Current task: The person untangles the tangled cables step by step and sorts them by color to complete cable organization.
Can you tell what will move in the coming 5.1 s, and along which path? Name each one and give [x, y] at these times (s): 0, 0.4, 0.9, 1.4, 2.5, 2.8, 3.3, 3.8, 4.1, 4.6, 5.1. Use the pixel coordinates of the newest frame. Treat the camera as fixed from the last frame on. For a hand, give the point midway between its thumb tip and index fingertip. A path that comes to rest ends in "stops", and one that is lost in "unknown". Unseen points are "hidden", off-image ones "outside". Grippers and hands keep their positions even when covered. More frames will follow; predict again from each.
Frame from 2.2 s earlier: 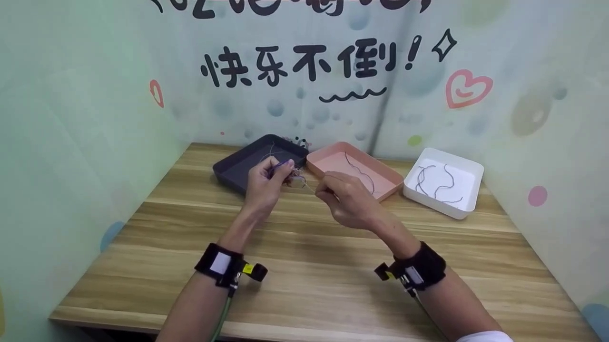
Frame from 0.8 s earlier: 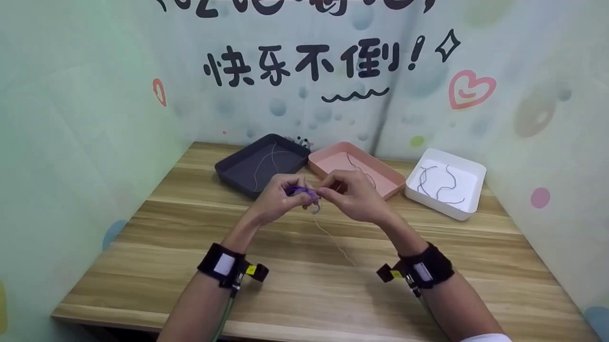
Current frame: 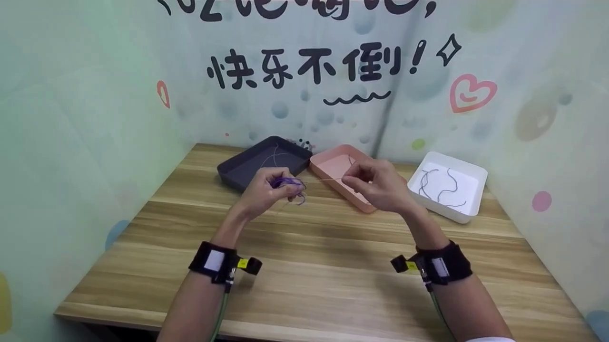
tangled bundle of purple and white cables: [290, 185] [277, 188] [239, 157] [231, 153] [256, 164] [254, 166] [233, 156] [233, 156] [234, 155] [263, 165] [285, 169]
thin white cable: [331, 180] [342, 172] [334, 145] [282, 145] [281, 166] [281, 168] [272, 157] stops
left hand: [295, 184] [281, 186] [243, 153] [235, 149] [257, 152] [254, 151] [232, 145] [230, 143] [231, 143] [256, 152] [285, 160]
right hand: [343, 176] [368, 158] [360, 147] [295, 143] [282, 166] [286, 170] [264, 173] [265, 180] [261, 176] [282, 161] [297, 172]

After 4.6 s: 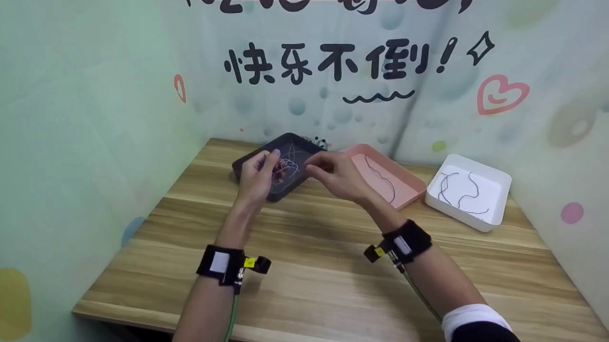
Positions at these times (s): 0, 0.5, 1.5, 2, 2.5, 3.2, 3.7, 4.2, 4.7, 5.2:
tangled bundle of purple and white cables: [283, 166] [306, 171] [302, 175] [292, 169] [284, 170] [272, 169] [271, 173] [253, 159] [246, 154] [252, 158]
thin white cable: hidden hidden [327, 183] [332, 177] [337, 170] [336, 174] [340, 178] [366, 143] [301, 156] [280, 163]
left hand: [276, 153] [306, 162] [313, 165] [302, 160] [295, 162] [286, 164] [283, 167] [265, 150] [257, 145] [257, 145]
right hand: [303, 162] [318, 175] [328, 178] [357, 167] [380, 155] [382, 161] [383, 167] [377, 146] [306, 150] [276, 166]

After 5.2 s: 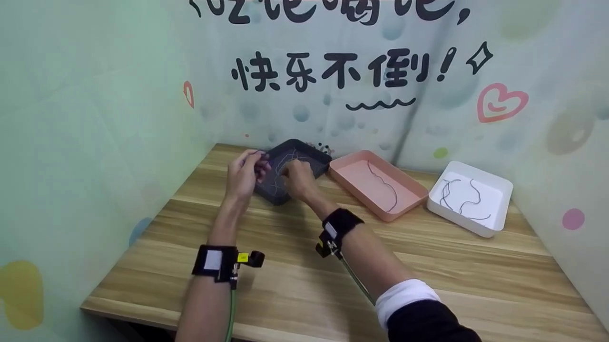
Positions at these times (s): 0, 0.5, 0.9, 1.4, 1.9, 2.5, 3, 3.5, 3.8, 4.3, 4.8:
tangled bundle of purple and white cables: [257, 161] [270, 165] [297, 175] [295, 175] [295, 179] [299, 193] [282, 181] [276, 176] [280, 175] [295, 180] hidden
thin white cable: [285, 164] [298, 161] stops
thin purple cable: hidden hidden [313, 179] [321, 184] [346, 170] [358, 166] [389, 147] [385, 165] [382, 173] [380, 185] [393, 184]
left hand: [262, 148] [273, 152] [299, 161] [300, 162] [303, 165] [301, 182] [290, 168] [283, 160] [285, 160] [299, 166] [317, 173]
right hand: [280, 169] [289, 163] [309, 173] [326, 178] [364, 155] [396, 145] [416, 140] [402, 156] [388, 171] [388, 181] [337, 184]

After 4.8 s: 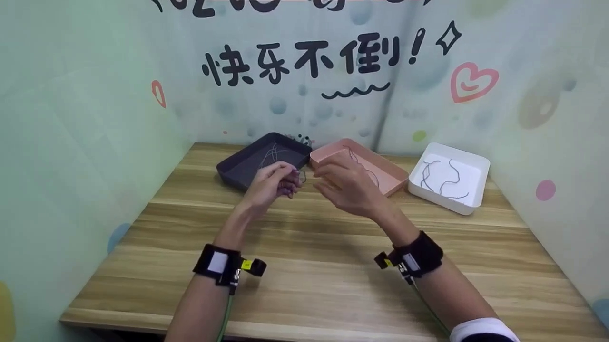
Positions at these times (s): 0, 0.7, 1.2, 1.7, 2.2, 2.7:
thin purple cable: [299, 179] [305, 178] [322, 164] [335, 160] [338, 163] [366, 154]
left hand: [294, 164] [301, 169] [290, 168] [286, 171] [287, 165] [325, 151]
right hand: [314, 174] [308, 178] [345, 150] [376, 138] [376, 151] [403, 150]

